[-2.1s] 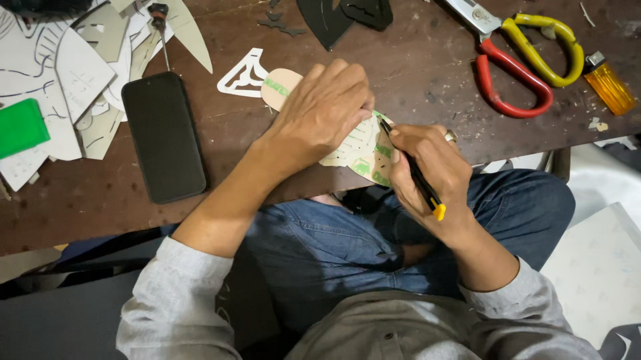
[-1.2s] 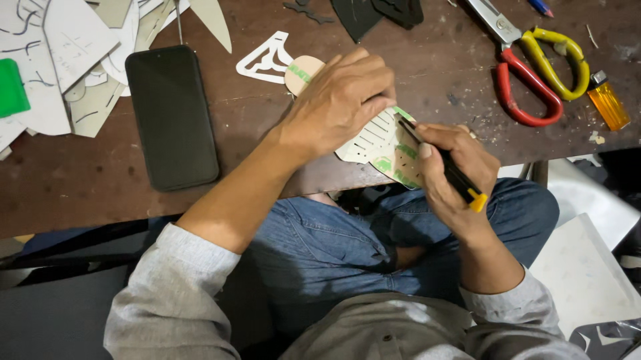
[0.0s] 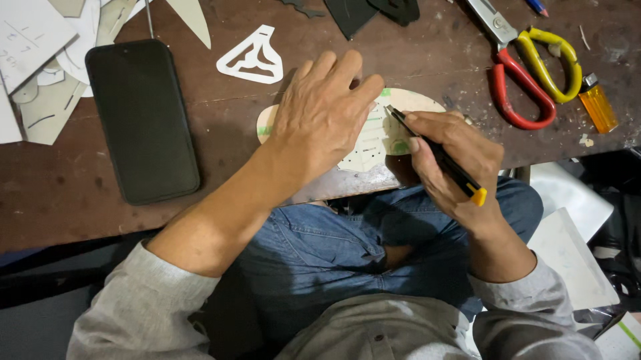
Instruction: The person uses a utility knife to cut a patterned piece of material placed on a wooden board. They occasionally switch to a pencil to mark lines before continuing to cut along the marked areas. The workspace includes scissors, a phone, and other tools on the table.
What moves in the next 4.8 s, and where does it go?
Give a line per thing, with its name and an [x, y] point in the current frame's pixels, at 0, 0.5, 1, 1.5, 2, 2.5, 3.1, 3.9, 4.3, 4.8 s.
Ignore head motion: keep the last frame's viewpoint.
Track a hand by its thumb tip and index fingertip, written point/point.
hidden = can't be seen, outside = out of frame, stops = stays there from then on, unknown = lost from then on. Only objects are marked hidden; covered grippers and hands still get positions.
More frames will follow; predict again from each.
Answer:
black and yellow utility knife: [438, 154] [435, 152] [436, 149] [440, 154] [437, 162] [427, 167] [421, 174] [421, 182] [417, 185] [464, 170]
left hand: [366, 91]/[361, 96] [365, 93]/[360, 98] [377, 135]/[365, 106] [379, 151]/[377, 94] [381, 148]/[374, 96] [380, 147]/[374, 100] [384, 143]/[370, 100] [383, 139]/[368, 99] [383, 139]/[367, 104] [381, 147]/[377, 99]
right hand: [414, 138]/[409, 125] [411, 139]/[406, 124] [411, 142]/[403, 127] [416, 146]/[412, 130] [415, 145]/[412, 135] [408, 151]/[409, 142] [408, 152]/[406, 144] [413, 153]/[407, 152] [407, 158]/[405, 155] [442, 149]/[435, 140]

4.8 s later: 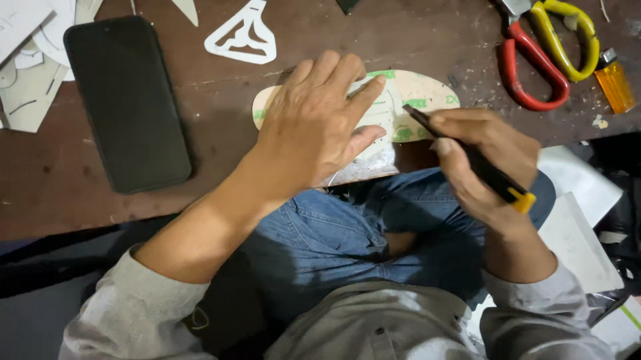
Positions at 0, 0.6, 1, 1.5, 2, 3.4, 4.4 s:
black and yellow utility knife: [468, 157] [457, 130] [454, 130] [448, 140] [442, 150] [439, 155] [433, 166]
left hand: [380, 134]/[375, 82] [377, 137]/[381, 80] [377, 138]/[382, 80] [379, 136]/[379, 79] [380, 136]/[379, 83] [374, 170]/[376, 109] [376, 169]/[378, 110]
right hand: [444, 136]/[437, 126] [428, 120]/[419, 107] [425, 120]/[418, 111] [426, 132]/[419, 116] [419, 133]/[417, 122] [417, 137]/[415, 128] [415, 146]/[416, 139]

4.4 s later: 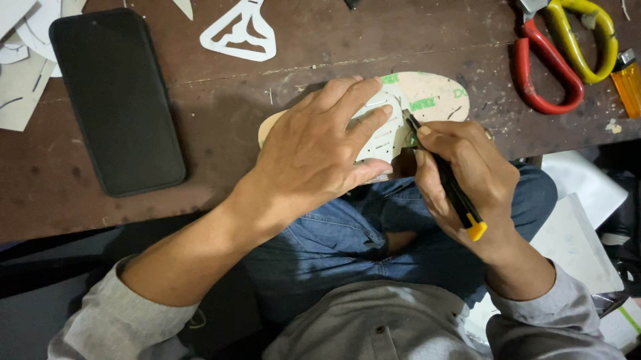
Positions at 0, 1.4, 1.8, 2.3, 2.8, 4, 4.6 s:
black and yellow utility knife: [442, 171] [464, 178] [466, 176] [473, 165] [503, 205] [461, 176] [438, 178]
off-white pattern card with slits and holes: [375, 130] [384, 130] [387, 128] [382, 125] [375, 93] [436, 103] [432, 95]
beige insole-shaped board with green print: [365, 116] [365, 116] [365, 116] [365, 116] [365, 116] [347, 117] [347, 120]
left hand: [380, 170]/[385, 109] [408, 110]/[410, 112] [388, 107]/[394, 99] [404, 111]/[383, 84] [334, 43]/[334, 9] [398, 143]/[393, 136] [396, 139]/[388, 132]
right hand: [423, 149]/[424, 142] [448, 153]/[436, 145] [448, 148]/[438, 142] [455, 143]/[449, 129] [492, 187]/[478, 166] [436, 156]/[432, 140] [416, 162]/[412, 148]

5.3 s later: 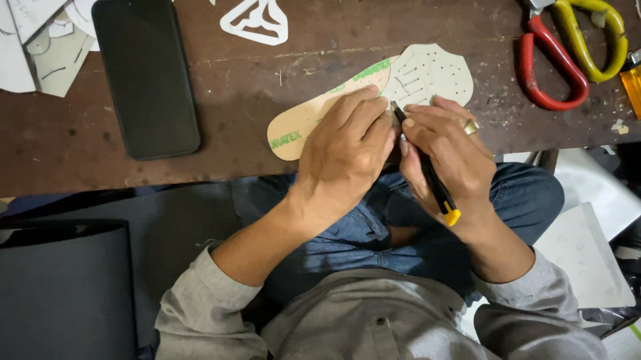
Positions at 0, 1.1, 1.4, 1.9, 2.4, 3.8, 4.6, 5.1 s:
black and yellow utility knife: [425, 162] [460, 165] [463, 160] [448, 159] [478, 159] [463, 171] [478, 157] [487, 152]
off-white pattern card with slits and holes: [429, 80] [433, 85] [440, 86] [441, 84] [443, 84] [428, 97] [420, 101] [409, 99]
left hand: [394, 119]/[388, 118] [395, 124]/[380, 80] [396, 126]/[390, 87] [392, 128]/[392, 87] [396, 130]/[395, 88] [375, 99]/[378, 90] [390, 103]/[380, 71] [367, 99]/[379, 59]
right hand: [404, 139]/[403, 133] [437, 149]/[428, 141] [441, 143]/[431, 131] [426, 142]/[422, 132] [453, 137]/[443, 128] [437, 154]/[433, 148] [460, 136]/[458, 123] [472, 129]/[469, 116]

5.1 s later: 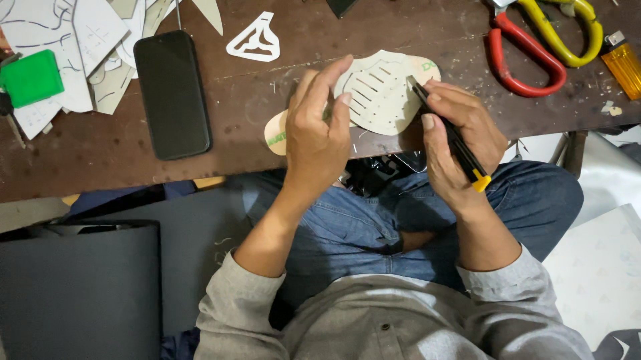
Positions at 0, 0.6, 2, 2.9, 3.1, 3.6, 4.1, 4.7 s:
black and yellow utility knife: [449, 132] [431, 140] [418, 137] [400, 124] [399, 123] [390, 125] stops
off-white pattern card with slits and holes: [379, 93] [362, 100] [359, 92] stops
left hand: [342, 96]/[347, 61] [331, 88]/[337, 56] [367, 130]/[364, 98] [368, 135]/[362, 94] stops
right hand: [431, 112]/[430, 102] [408, 123]/[409, 110] [402, 119]/[398, 108] [389, 106]/[385, 93] [387, 105]/[383, 93] [380, 104]/[378, 99] stops

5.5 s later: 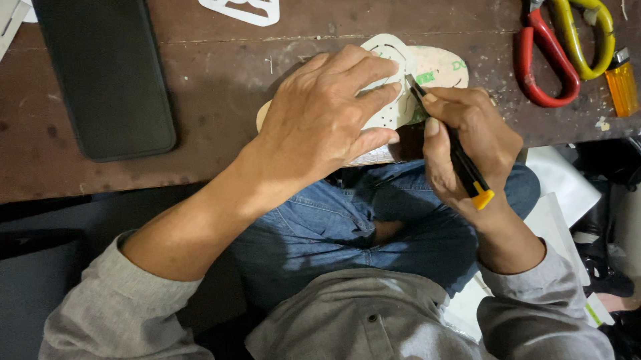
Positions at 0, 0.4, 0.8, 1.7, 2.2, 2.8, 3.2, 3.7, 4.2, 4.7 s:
black and yellow utility knife: [448, 141] [454, 142] [474, 134] [481, 139] [478, 142] [497, 144] [454, 129] [448, 127] [437, 135] [443, 136]
right hand: [436, 120]/[427, 107] [439, 121]/[429, 110] [454, 121]/[443, 108] [462, 127]/[450, 117] [457, 128]/[446, 115] [478, 120]/[459, 109] [441, 101]/[431, 93] [435, 98]/[427, 90] [426, 110]/[421, 103] [429, 113]/[423, 102]

